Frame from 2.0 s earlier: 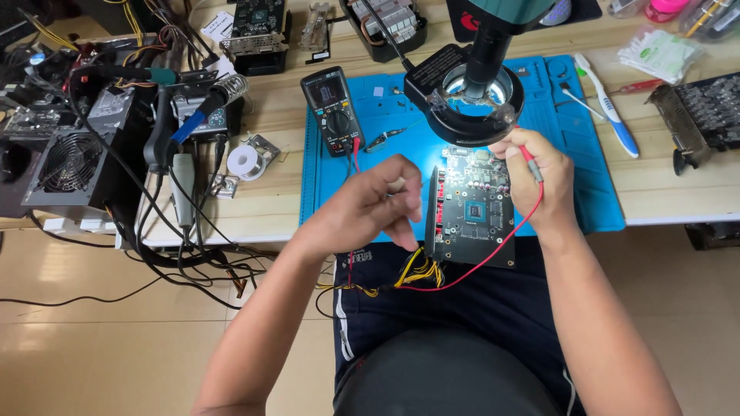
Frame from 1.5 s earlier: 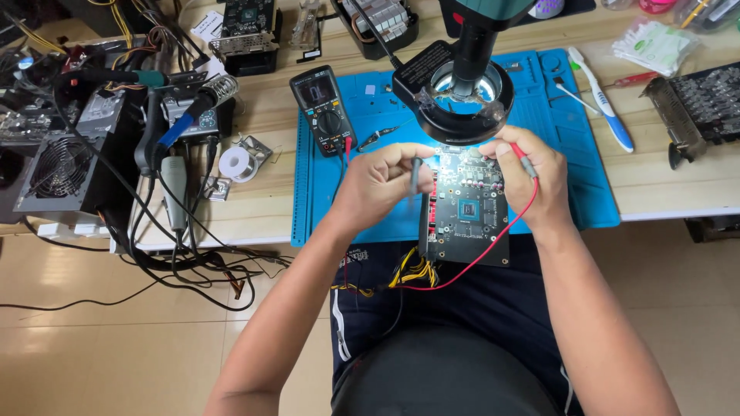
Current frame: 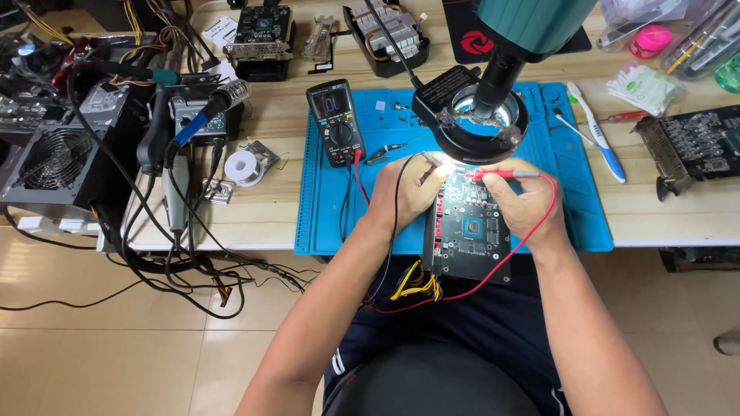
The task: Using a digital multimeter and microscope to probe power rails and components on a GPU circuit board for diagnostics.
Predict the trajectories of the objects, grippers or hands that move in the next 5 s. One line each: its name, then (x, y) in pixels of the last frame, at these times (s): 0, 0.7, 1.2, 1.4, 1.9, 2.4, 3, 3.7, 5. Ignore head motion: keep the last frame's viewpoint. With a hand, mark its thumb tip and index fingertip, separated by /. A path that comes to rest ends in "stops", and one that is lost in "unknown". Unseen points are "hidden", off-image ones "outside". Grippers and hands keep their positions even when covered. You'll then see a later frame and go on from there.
black GPU circuit board: (471, 224) (468, 224) (464, 224) (455, 224) (451, 221) (453, 226) (454, 228) (455, 227) (460, 230)
red multimeter probe: (502, 174) (563, 258) (519, 288) (501, 296) (490, 287) (488, 297) (488, 298) (487, 298) (532, 174)
black multimeter probe: (429, 163) (428, 168) (425, 166) (415, 156) (425, 161) (435, 173) (439, 177) (449, 179) (452, 180)
left hand: (446, 168)/(443, 166) (444, 165)/(424, 183) (443, 166)/(423, 184) (437, 162)/(430, 178) (440, 168)/(417, 185) (446, 176)/(433, 184) (443, 182)/(441, 171) (449, 183)/(433, 192) (459, 180)/(440, 194)
right hand: (484, 175)/(482, 170) (538, 258)/(541, 233) (489, 287)/(503, 274) (472, 289)/(487, 276) (465, 285)/(475, 272) (466, 288)/(472, 283) (466, 289)/(471, 283) (465, 288)/(471, 283) (517, 168)/(521, 162)

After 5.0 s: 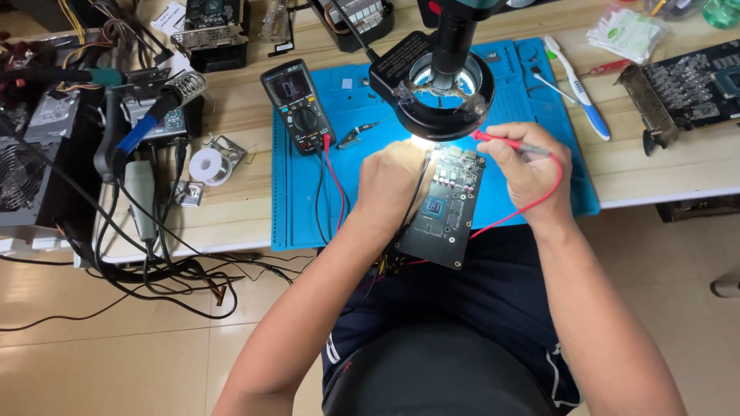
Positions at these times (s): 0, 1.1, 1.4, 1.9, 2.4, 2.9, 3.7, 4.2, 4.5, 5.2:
red multimeter probe: (509, 143) (478, 172) (477, 174) stops
right hand: (493, 139)/(497, 132) (459, 166)/(459, 165) (457, 169)/(458, 169) stops

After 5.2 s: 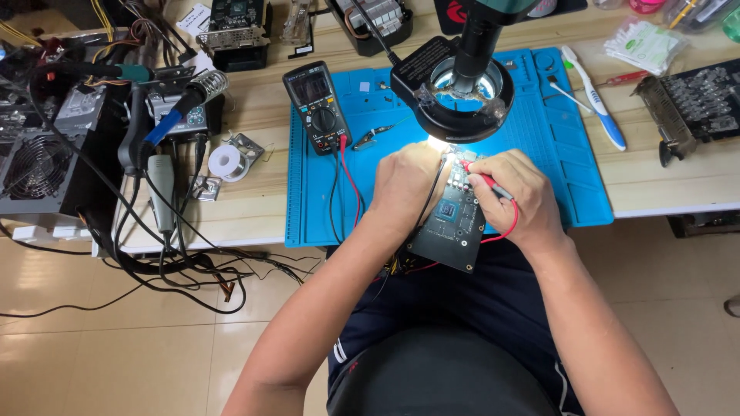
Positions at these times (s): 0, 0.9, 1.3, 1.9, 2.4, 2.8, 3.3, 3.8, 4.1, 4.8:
red multimeter probe: (487, 179) (486, 182) (513, 168) (500, 165) (494, 167) stops
black multimeter probe: (443, 161) (441, 161) (441, 163) (434, 164) (424, 162) (412, 169) (416, 166) (420, 169) (424, 170) (429, 173)
left hand: (453, 159)/(432, 176) (453, 162)/(436, 177) (450, 162)/(435, 174) (442, 161)/(431, 170) (434, 165)/(422, 163) (426, 169)/(421, 164) (425, 170)/(424, 164) (428, 173)/(426, 171) (430, 173)/(427, 170) (436, 170)/(430, 171)
right hand: (471, 174)/(470, 176) (470, 176)/(468, 176) (497, 154)/(492, 145) (488, 163)/(479, 154) (479, 170)/(474, 158) (476, 171)/(474, 154) (475, 173)/(476, 153) (480, 170)/(475, 155) stops

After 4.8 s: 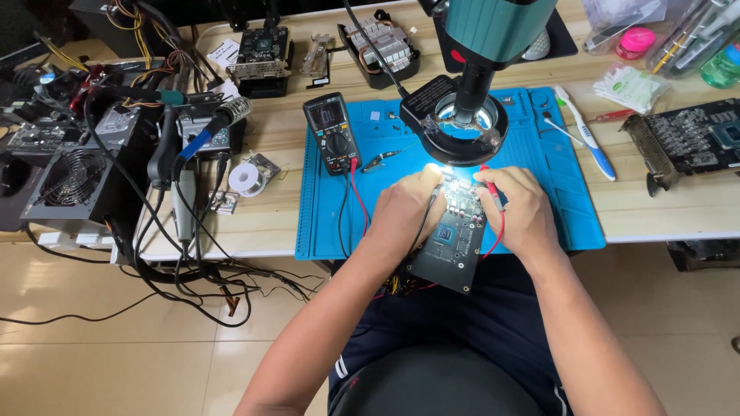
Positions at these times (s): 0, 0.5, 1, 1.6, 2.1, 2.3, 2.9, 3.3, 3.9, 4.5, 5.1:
red multimeter probe: (493, 188) (493, 189) (493, 191) (491, 190) (482, 194) (476, 201) stops
right hand: (481, 191)/(478, 179) (482, 190)/(478, 179) (480, 191)/(476, 183) (477, 192)/(472, 181) (470, 192)/(465, 184) (462, 198)/(458, 194) stops

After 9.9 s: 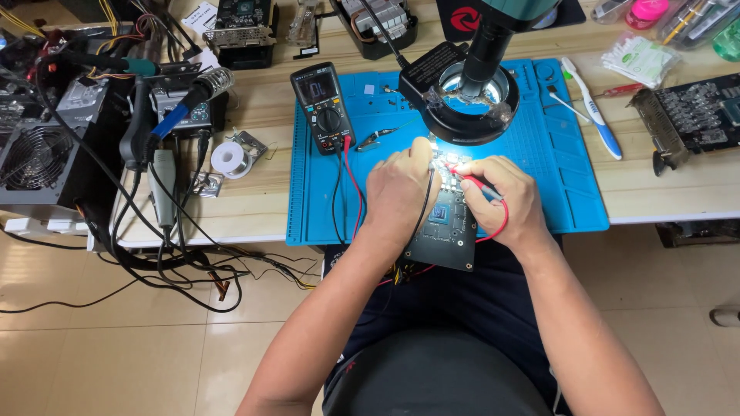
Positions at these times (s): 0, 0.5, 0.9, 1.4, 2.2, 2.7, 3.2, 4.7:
red multimeter probe: (476, 183) (476, 182) (482, 178) (485, 180) (484, 170) (487, 169) (488, 170) (479, 178)
black multimeter probe: (431, 171) (431, 170) (429, 171) (385, 170) (387, 173) (382, 170) (390, 178) (389, 184)
left hand: (431, 168)/(425, 168) (431, 167)/(425, 169) (430, 168)/(422, 169) (415, 166)/(411, 160) (411, 170)/(413, 167) (405, 164)/(413, 159) (411, 168)/(420, 167) (416, 189)/(409, 183)
right hand: (462, 179)/(458, 175) (462, 179)/(459, 175) (466, 174)/(462, 168) (466, 174)/(463, 165) (468, 172)/(468, 157) (470, 172)/(472, 154) (473, 168)/(468, 153) (464, 176)/(460, 171)

